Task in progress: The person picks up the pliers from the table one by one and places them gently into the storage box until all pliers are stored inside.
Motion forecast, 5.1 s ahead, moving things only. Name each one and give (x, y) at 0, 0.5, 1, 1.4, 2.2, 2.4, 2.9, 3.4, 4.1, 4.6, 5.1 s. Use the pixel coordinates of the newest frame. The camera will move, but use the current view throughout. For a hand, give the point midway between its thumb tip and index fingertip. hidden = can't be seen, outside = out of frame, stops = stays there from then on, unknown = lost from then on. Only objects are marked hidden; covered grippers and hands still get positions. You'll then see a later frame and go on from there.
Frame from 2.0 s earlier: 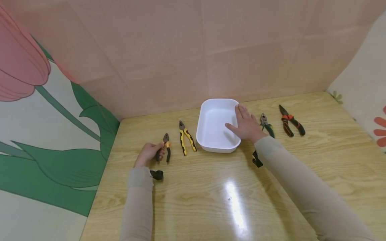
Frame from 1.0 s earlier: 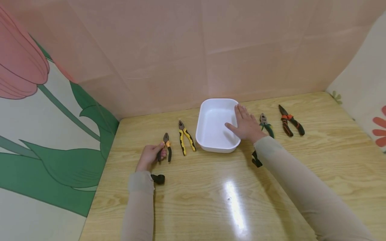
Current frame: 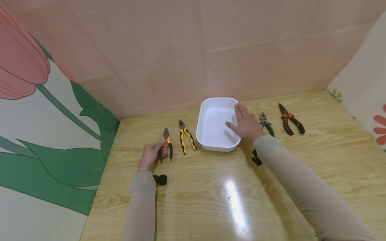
orange and black pliers: (166, 141) (168, 138) (171, 137) (174, 134) (181, 129) (183, 128) (188, 125) (194, 122) (203, 120) (207, 120) (213, 121)
left hand: (172, 144) (174, 140) (178, 139) (181, 136) (187, 131) (189, 131) (195, 128) (201, 125) (210, 124) (213, 123) (219, 124)

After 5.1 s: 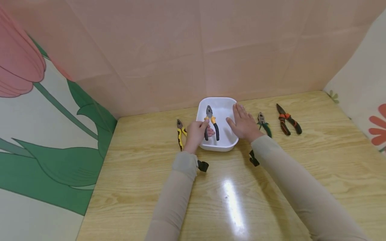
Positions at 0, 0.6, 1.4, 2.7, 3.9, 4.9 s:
orange and black pliers: (210, 121) (219, 123) (222, 129) (223, 132) stops
left hand: (217, 124) (225, 125) (227, 130) (229, 133) (229, 133) (228, 130)

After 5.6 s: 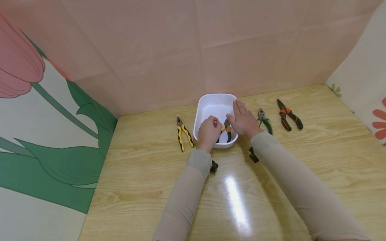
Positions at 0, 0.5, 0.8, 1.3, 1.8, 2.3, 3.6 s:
left hand: (226, 121) (225, 118) (223, 117) (221, 115) (216, 114) (206, 115) (186, 124)

